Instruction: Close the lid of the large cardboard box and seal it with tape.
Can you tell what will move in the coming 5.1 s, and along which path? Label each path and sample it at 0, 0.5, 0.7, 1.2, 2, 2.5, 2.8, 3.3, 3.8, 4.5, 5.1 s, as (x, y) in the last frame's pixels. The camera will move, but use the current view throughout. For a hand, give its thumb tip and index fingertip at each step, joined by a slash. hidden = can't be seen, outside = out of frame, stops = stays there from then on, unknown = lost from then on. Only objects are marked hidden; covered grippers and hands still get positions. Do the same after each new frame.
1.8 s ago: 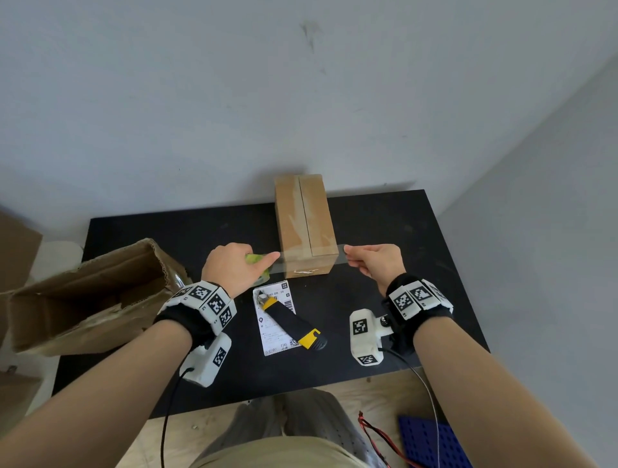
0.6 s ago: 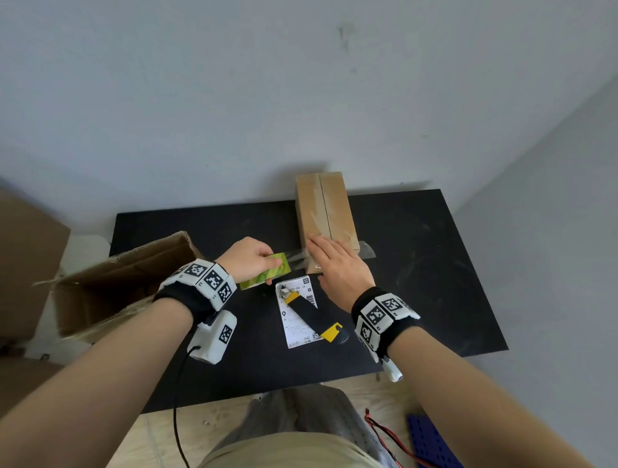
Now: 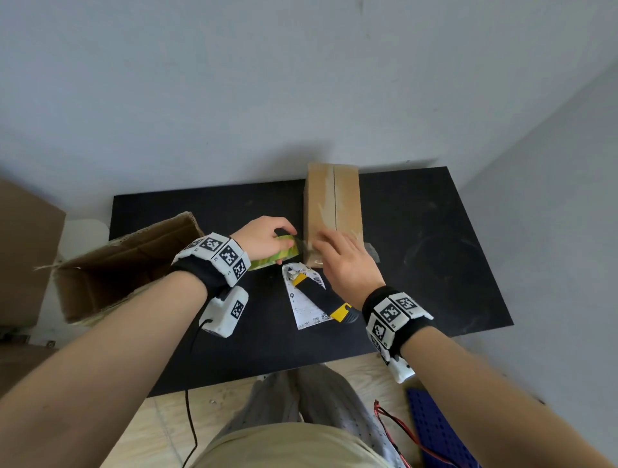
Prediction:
roll of clear tape with green core: (275, 252) (283, 245) (282, 240) (284, 240) (289, 240) (289, 243) (291, 245) (299, 250) (298, 247) (292, 252) (284, 262)
yellow and black utility knife: (323, 296) (323, 296) (323, 296) (304, 287) (343, 278) (325, 266) (322, 256) (321, 249) (335, 279) (322, 290) (335, 301)
left hand: (294, 241)/(299, 233) (301, 235)/(309, 227) (301, 230)/(309, 222) (300, 230)/(308, 222) (300, 222)/(304, 225) (301, 219)/(304, 225) (301, 222)/(303, 227) (308, 231)/(309, 235) (299, 228)/(303, 232) (300, 244)/(302, 241) (292, 259)/(294, 254)
right hand: (331, 265)/(318, 244) (352, 244)/(334, 224) (354, 248)/(334, 221) (309, 301)/(313, 274) (337, 268)/(339, 263) (319, 278)/(325, 255) (320, 272)/(324, 257) (337, 276)/(333, 261) (352, 300)/(349, 278) (332, 293)/(328, 274) (351, 253)/(331, 214)

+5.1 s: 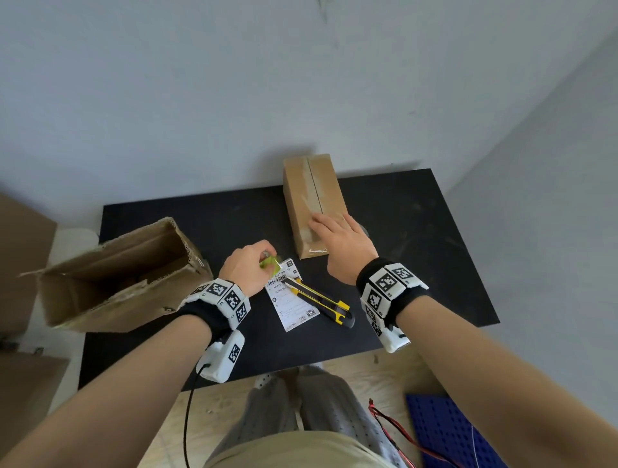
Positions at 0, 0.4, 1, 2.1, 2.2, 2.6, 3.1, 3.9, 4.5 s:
roll of clear tape with green core: (265, 264) (241, 266) stops
left hand: (273, 261)/(276, 256) (269, 271)/(268, 271) (262, 265)/(260, 250) (298, 248)/(293, 215) (289, 239)/(289, 207) (305, 235)/(306, 205) (299, 241)/(306, 208) (311, 233)/(309, 209) (314, 234)/(310, 210)
right hand: (330, 253)/(309, 216) (332, 252)/(309, 216) (342, 252)/(319, 213) (370, 250)/(353, 221) (372, 233)/(361, 214) (353, 229)/(345, 206) (356, 237)/(346, 208) (347, 227)/(345, 208) (336, 231)/(345, 215)

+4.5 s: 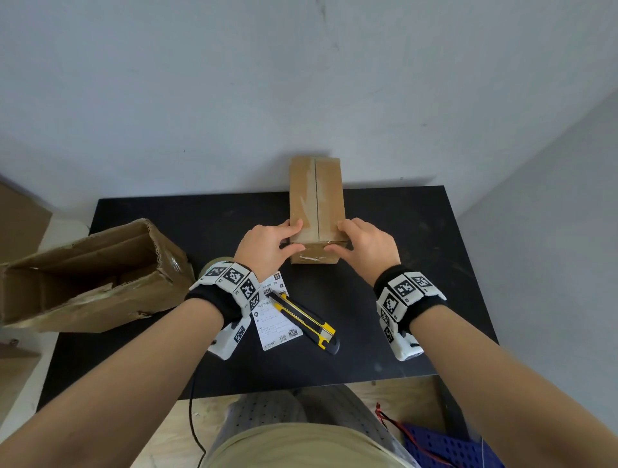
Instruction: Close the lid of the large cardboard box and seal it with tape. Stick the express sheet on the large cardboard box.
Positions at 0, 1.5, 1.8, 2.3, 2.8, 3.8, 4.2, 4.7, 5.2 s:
white printed express label: (275, 313) (275, 313) (275, 313) (275, 313) (275, 313) (275, 313) (272, 309) (261, 309) (259, 324)
left hand: (302, 249)/(301, 222) (306, 234)/(283, 226) (286, 246)/(288, 231) (279, 251)/(280, 232) (254, 309)/(265, 299) (250, 372)/(259, 349) (239, 371)/(248, 359) (259, 333)/(264, 321) (242, 324)/(246, 317)
right hand: (327, 248)/(338, 231) (344, 243)/(344, 229) (342, 244)/(344, 223) (340, 241)/(344, 226) (305, 307)/(301, 289) (292, 353)/(288, 331) (296, 351)/(290, 328) (284, 326)/(283, 327) (272, 336)/(272, 328)

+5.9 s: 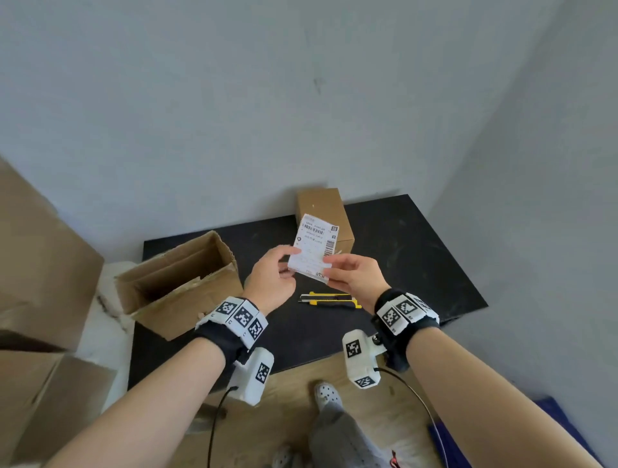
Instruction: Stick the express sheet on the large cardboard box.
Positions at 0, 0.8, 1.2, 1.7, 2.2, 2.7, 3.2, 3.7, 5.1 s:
white printed express label: (314, 247) (313, 204) (315, 211) (317, 223) (334, 215) (351, 199) (331, 201) (307, 201) (323, 210)
white label backing paper: hidden hidden hidden hidden (306, 215) (293, 213) (291, 228) hidden hidden
left hand: (293, 274)/(300, 252) (308, 216)/(311, 220) (315, 208)/(319, 215) (316, 217)/(319, 217) (281, 230)/(282, 230) (272, 236)/(271, 234) (282, 241)/(265, 238) (316, 203)/(318, 211) (320, 227)/(316, 223)
right hand: (324, 272)/(323, 262) (319, 217)/(315, 216) (321, 215)/(317, 214) (323, 212)/(319, 214) (358, 206)/(355, 204) (375, 186)/(371, 185) (351, 189)/(348, 191) (321, 208)/(324, 213) (336, 225)/(343, 216)

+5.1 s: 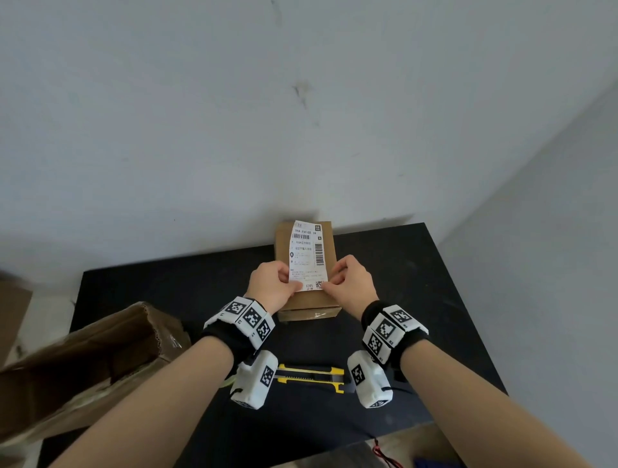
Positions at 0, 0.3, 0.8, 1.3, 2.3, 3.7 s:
left hand: (300, 284)/(296, 276) (300, 285)/(296, 278) (288, 283)/(289, 274) (299, 324)/(296, 290) (300, 278)/(294, 230) (293, 300)/(293, 270)
right hand: (321, 282)/(332, 271) (320, 285)/(330, 271) (325, 281)/(332, 273) (310, 316)/(308, 281) (317, 251)/(315, 229) (305, 299)/(300, 268)

